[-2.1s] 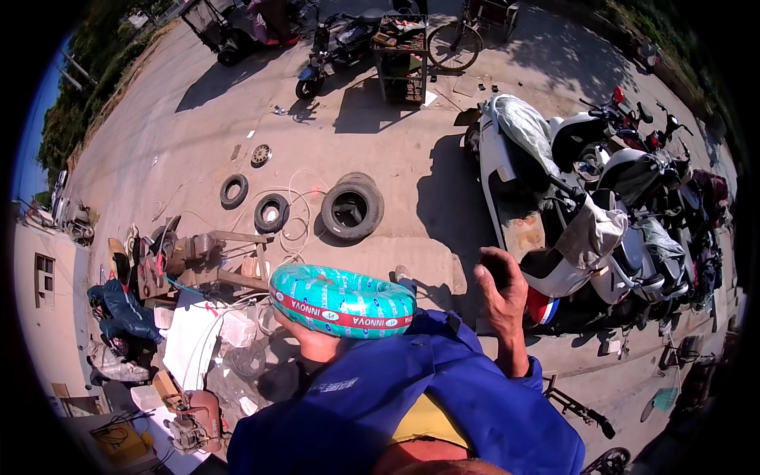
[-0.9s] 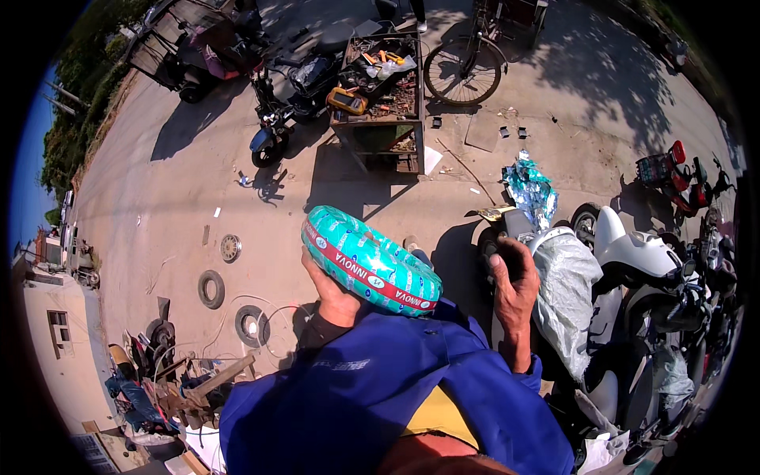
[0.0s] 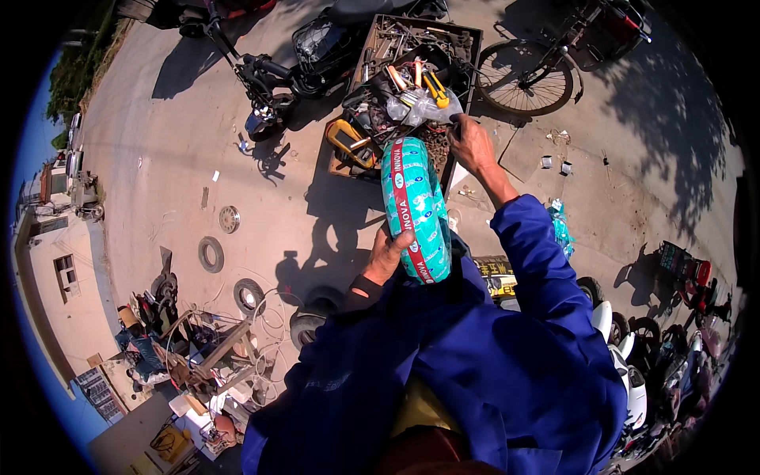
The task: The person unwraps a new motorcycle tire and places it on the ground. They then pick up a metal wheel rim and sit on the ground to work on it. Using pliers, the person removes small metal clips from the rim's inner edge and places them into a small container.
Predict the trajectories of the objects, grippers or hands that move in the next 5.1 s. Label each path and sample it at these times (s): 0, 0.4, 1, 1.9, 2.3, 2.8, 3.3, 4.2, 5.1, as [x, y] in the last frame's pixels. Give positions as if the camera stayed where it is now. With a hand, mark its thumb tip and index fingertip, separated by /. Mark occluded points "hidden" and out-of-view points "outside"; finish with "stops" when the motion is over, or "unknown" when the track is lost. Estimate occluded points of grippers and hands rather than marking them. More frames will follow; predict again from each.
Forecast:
black motorcycle tire: [416, 210] [417, 194] [416, 200] [422, 188] [424, 179] [424, 181] [424, 193] [426, 203] [422, 203]
teal plastic tire wrapper: [416, 210] [417, 194] [416, 200] [422, 188] [422, 178] [422, 180] [422, 192] [426, 203] [420, 202]
yellow utility knife: [436, 89] [429, 77] [477, 104] [495, 197] [449, 178] [443, 178] [443, 191] [448, 203] [438, 217]
left hand: [410, 232]/[415, 208] [423, 236]/[423, 217] [404, 233]/[414, 201] [399, 165]/[413, 155] [403, 175]/[406, 166] [408, 185]/[409, 174] [406, 213]/[408, 192] [417, 225]/[417, 206] [388, 191]/[402, 179]
right hand: [450, 129]/[458, 117] [434, 91]/[439, 87] [476, 117]/[470, 114] [484, 210]/[492, 197] [445, 195]/[444, 163] [442, 198]/[441, 166] [441, 208]/[441, 179] [436, 215]/[444, 181] [436, 235]/[437, 208]

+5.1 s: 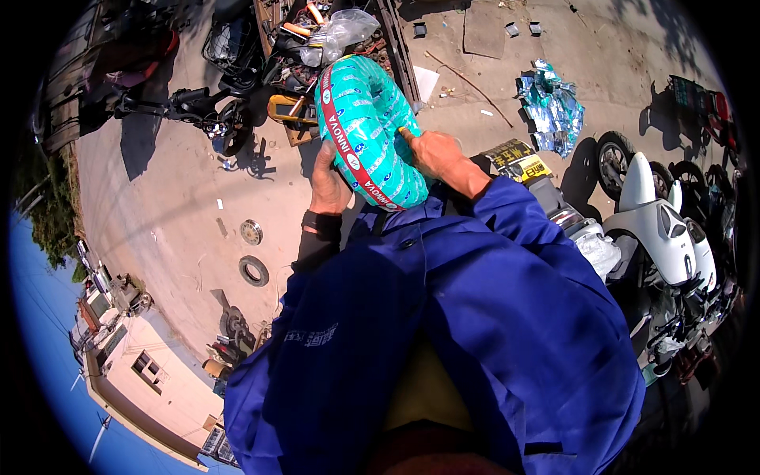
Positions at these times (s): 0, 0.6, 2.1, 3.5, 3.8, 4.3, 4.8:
black motorcycle tire: [372, 133] [371, 119] [371, 122] [372, 125] [377, 110] [370, 116] [369, 122]
teal plastic tire wrapper: [369, 133] [367, 119] [367, 122] [372, 125] [377, 110] [368, 116] [367, 122]
yellow utility knife: [407, 135] [396, 101] [402, 117] [404, 126] [400, 101] [397, 106] [403, 127]
left hand: [326, 141]/[344, 121] [331, 114]/[352, 105] [356, 161]/[353, 133] [336, 92]/[358, 92] [361, 132]/[364, 108] [352, 149]/[353, 121] [329, 106]/[350, 99]
right hand: [418, 154]/[406, 127] [406, 122]/[389, 88] [407, 136]/[402, 111] [412, 139]/[405, 114] [405, 122]/[399, 93] [402, 128]/[395, 96] [413, 144]/[403, 118]

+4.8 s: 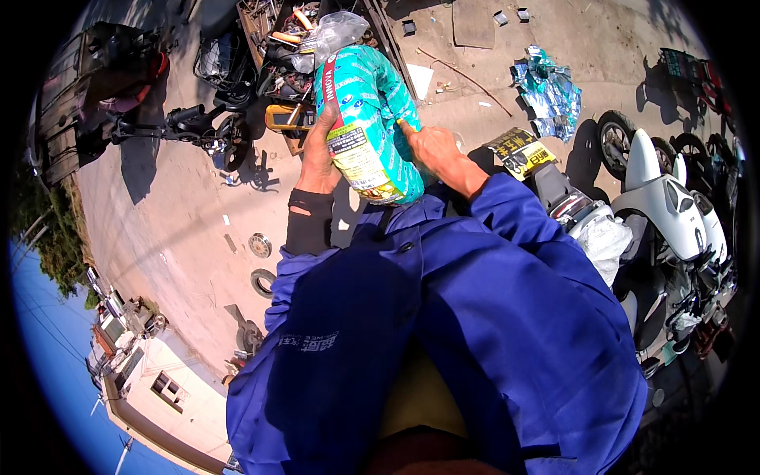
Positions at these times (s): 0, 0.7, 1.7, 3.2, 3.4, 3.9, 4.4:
black motorcycle tire: [370, 125] [372, 125] [372, 121] [376, 116] [375, 109] [375, 116] [384, 116]
teal plastic tire wrapper: [369, 125] [371, 125] [370, 121] [367, 114] [370, 109] [364, 117] [379, 113]
yellow utility knife: [405, 127] [401, 129] [408, 114] [409, 120] [407, 100] [413, 121] [410, 108]
left hand: [329, 112]/[349, 103] [331, 142]/[357, 118] [319, 142]/[344, 122] [336, 101]/[354, 92] [363, 146]/[360, 116] [300, 152]/[321, 122] [378, 125]/[369, 102]
right hand: [416, 143]/[404, 118] [408, 146]/[398, 114] [417, 134]/[406, 99] [415, 135]/[409, 111] [407, 119]/[404, 90] [416, 142]/[412, 110] [406, 128]/[405, 99]

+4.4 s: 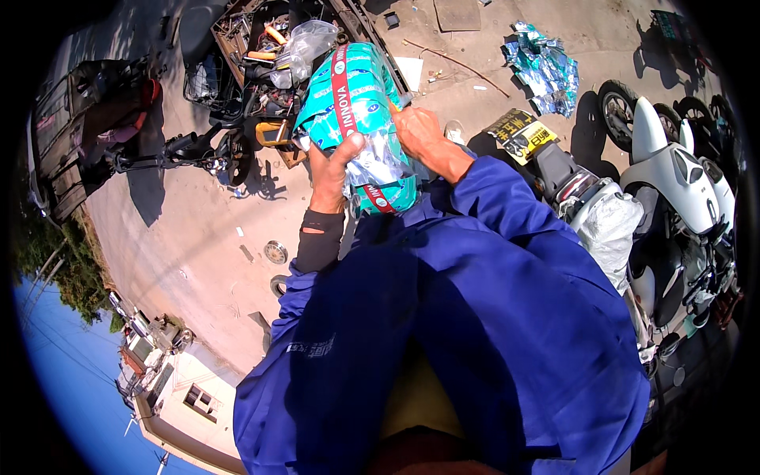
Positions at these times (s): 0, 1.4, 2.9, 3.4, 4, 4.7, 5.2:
yellow utility knife: [394, 108] [382, 112] [390, 123] [394, 126] [399, 139] [401, 161] [446, 119]
right hand: [394, 129]/[388, 99] [394, 132]/[378, 100] [405, 145]/[390, 115] [407, 155]/[399, 126] [402, 157]/[398, 137] [407, 167]/[406, 160] [451, 131]/[453, 112]

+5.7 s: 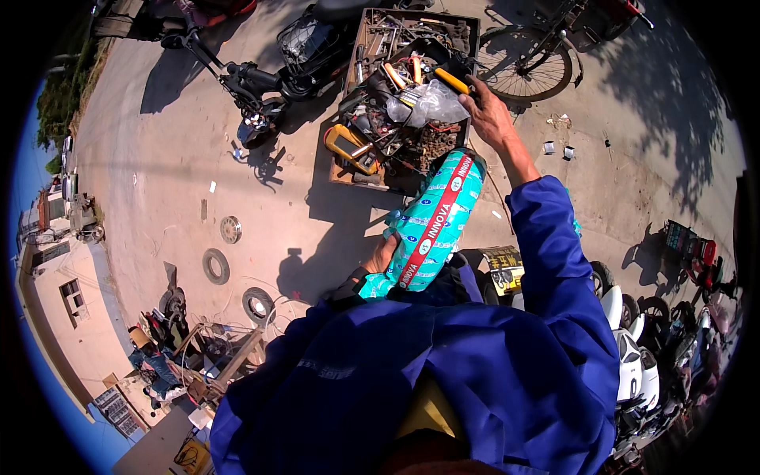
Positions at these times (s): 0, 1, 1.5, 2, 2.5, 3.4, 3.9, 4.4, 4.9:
black motorcycle tire: hidden [434, 202] [490, 218] [518, 231] [507, 253] [503, 276] [502, 289] [536, 327] [552, 424]
teal plastic tire wrapper: hidden [446, 223] [520, 253] [552, 275] [534, 296] [513, 335] [548, 335] [530, 226] [526, 195]
yellow utility knife: [452, 81] [427, 88] stops
right hand: [463, 97]/[473, 81] [454, 205]/[443, 187] [462, 217]/[467, 208] [506, 239]/[510, 216] [528, 260]/[524, 242] [511, 286]/[521, 267] [499, 302]/[505, 285] [549, 372]/[555, 335] outside/[542, 467]

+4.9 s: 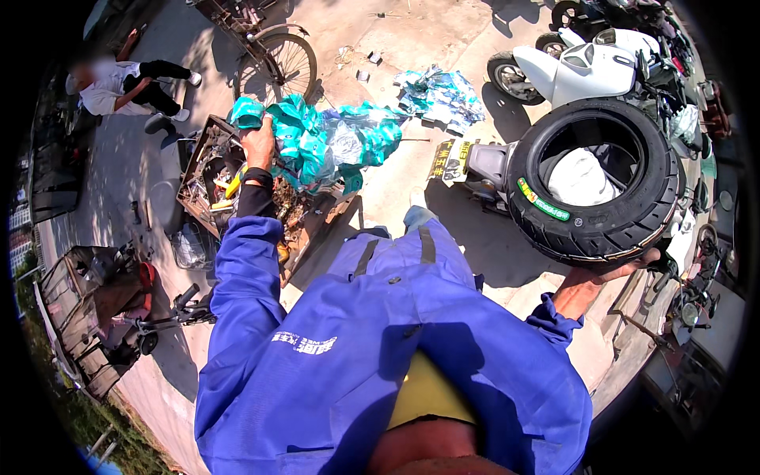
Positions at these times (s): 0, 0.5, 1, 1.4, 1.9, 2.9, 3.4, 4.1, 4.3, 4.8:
black motorcycle tire: [594, 180] [579, 194] [586, 172] [510, 163] [527, 159] [507, 165] [521, 166] [515, 161] [510, 156] [510, 150]
teal plastic tire wrapper: [318, 142] [461, 92] [579, 81] [579, 81] [579, 81] [579, 81] [579, 81] [579, 81] [579, 81] hidden
left hand: [269, 114]/[264, 125] [453, 70]/[453, 53] [533, 184]/[539, 139] [501, 215]/[491, 195] [506, 175]/[499, 137] [486, 138]/[476, 136] [519, 179]/[522, 148] [499, 158]/[509, 171] [499, 153]/[508, 164] [516, 141]/[517, 143]
right hand: [654, 253]/[648, 212] [624, 267]/[614, 220] [628, 259]/[620, 204] [572, 212]/[515, 180] [581, 193]/[541, 161] [579, 187]/[541, 157] [575, 187]/[536, 162] [541, 214]/[525, 205] [538, 219]/[547, 177] [564, 228]/[561, 167]

